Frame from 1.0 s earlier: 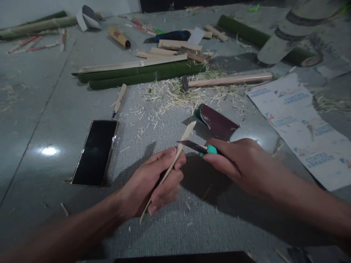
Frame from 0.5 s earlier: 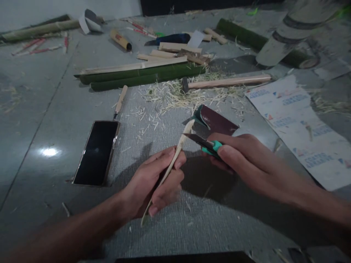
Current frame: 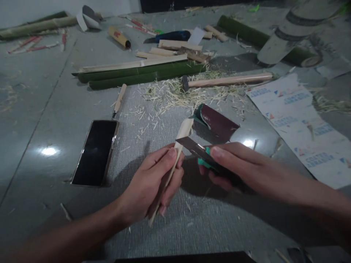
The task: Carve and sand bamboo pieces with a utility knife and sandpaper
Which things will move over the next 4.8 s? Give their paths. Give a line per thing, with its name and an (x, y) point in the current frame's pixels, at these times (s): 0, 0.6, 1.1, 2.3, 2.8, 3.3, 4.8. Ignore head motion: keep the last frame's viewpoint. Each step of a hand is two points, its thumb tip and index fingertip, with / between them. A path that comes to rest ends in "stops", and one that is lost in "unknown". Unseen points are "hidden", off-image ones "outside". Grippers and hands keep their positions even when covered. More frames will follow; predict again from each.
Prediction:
carved bamboo piece: (171, 168) (171, 168) (170, 168) (171, 152) (177, 154) (176, 153) (177, 147)
green and black utility knife: (218, 167) (218, 152) (219, 154) (228, 147) (216, 152) (217, 151) (214, 153)
left hand: (179, 146)/(182, 169) (178, 147)/(183, 165) (177, 147)/(182, 166) (181, 152)/(182, 158) (184, 156)/(182, 171) (183, 155)/(182, 170) (182, 151)/(185, 161)
right hand: (205, 148)/(211, 179) (204, 149)/(223, 169) (206, 150)/(223, 171) (226, 127)/(215, 157) (203, 150)/(216, 165) (203, 151)/(216, 163) (198, 159)/(208, 154)

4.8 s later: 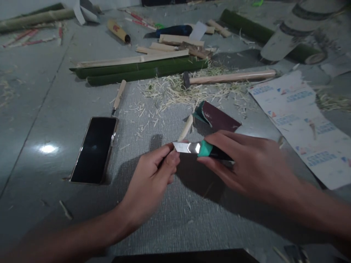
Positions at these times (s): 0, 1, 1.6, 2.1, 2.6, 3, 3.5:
carved bamboo piece: (177, 145) (168, 156) (206, 129) (193, 135) (210, 111) (167, 141) (184, 141)
green and black utility knife: (215, 151) (230, 124) (215, 153) stops
left hand: (183, 149)/(186, 159) (172, 139)/(181, 145) (181, 145)/(181, 160) (163, 132)/(168, 135) (138, 112)/(148, 106) (118, 90)/(119, 98) (170, 149)/(167, 141)
right hand: (199, 157)/(209, 152) (219, 127)/(219, 122) (233, 117)/(231, 123) (220, 131)/(220, 145) (245, 108)/(256, 132) (199, 143)/(195, 163) (222, 136)/(222, 155)

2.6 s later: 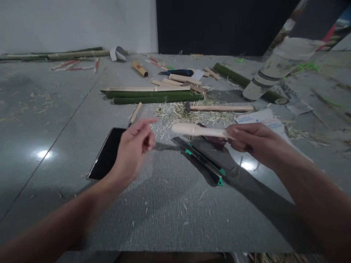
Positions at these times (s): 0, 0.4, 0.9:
carved bamboo piece: (204, 131) (175, 147) (185, 150)
left hand: (155, 128)/(162, 124) (148, 114)/(154, 120) (175, 155)/(172, 149)
right hand: (226, 132)/(235, 149) (195, 151)/(192, 167) (210, 148)/(213, 164)

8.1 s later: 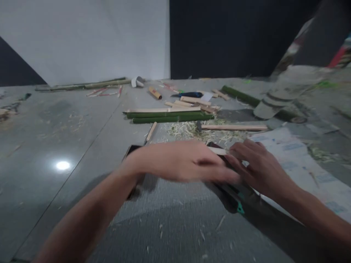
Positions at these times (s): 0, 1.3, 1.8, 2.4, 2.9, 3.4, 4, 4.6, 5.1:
carved bamboo piece: (218, 151) (186, 124) (186, 124) (181, 124) (180, 125) (183, 118) (176, 126) (178, 128) (174, 128)
long green bamboo strip: (172, 118) (177, 112) (176, 114) (170, 109) (168, 113) stops
left hand: (226, 170)/(201, 176) (142, 119)/(144, 119) (141, 114)/(144, 115) (142, 119)/(141, 119) (157, 119)/(156, 119) (167, 115)/(172, 113) (163, 121)/(163, 123) (163, 124)/(167, 121) (166, 122)/(168, 123)
right hand: (227, 156)/(232, 161) (213, 111)/(212, 111) (209, 116)/(213, 116) (193, 122)/(194, 118) (190, 126)/(191, 123) (195, 116)/(198, 121) (202, 106)/(207, 114) (196, 121)/(197, 121) (194, 117)/(190, 120)

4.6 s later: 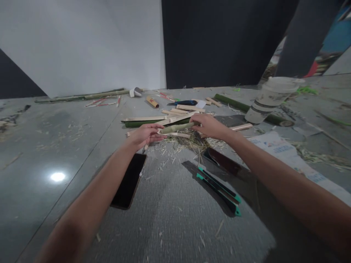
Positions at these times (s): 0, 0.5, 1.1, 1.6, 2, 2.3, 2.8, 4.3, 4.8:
carved bamboo piece: (174, 135) (171, 135) (175, 135) (176, 136) (173, 126) (173, 124) (172, 122) (174, 136) (181, 127)
left hand: (160, 132)/(164, 128) (163, 130)/(165, 130) (166, 134)/(168, 131) (166, 134)/(167, 131) (159, 123)/(159, 121) (159, 122)/(159, 120) (157, 120)/(158, 118) (172, 134)/(165, 145) (155, 132)/(158, 127)
right hand: (192, 128)/(192, 128) (189, 123)/(186, 127) (184, 134)/(186, 135) (185, 135)/(191, 137) (193, 128)/(194, 131) (188, 129)/(185, 121) (198, 117)/(193, 113) (182, 137)/(183, 138) (197, 128)/(194, 126)

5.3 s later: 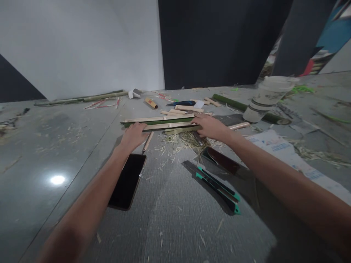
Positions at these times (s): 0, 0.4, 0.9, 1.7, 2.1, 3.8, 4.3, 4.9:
short wide bamboo slat: hidden hidden hidden hidden hidden (157, 113) (147, 122) (144, 120)
left hand: (147, 133)/(148, 127) (143, 134)/(145, 130) (140, 128)/(146, 126) (152, 137)/(153, 132) (154, 137)/(153, 132) (152, 110)/(156, 112) (147, 112)/(146, 119) (143, 110)/(142, 116)
right hand: (200, 130)/(191, 126) (194, 130)/(198, 128) (201, 118)/(199, 116) (180, 119)/(180, 114) (175, 116)/(176, 112) unknown

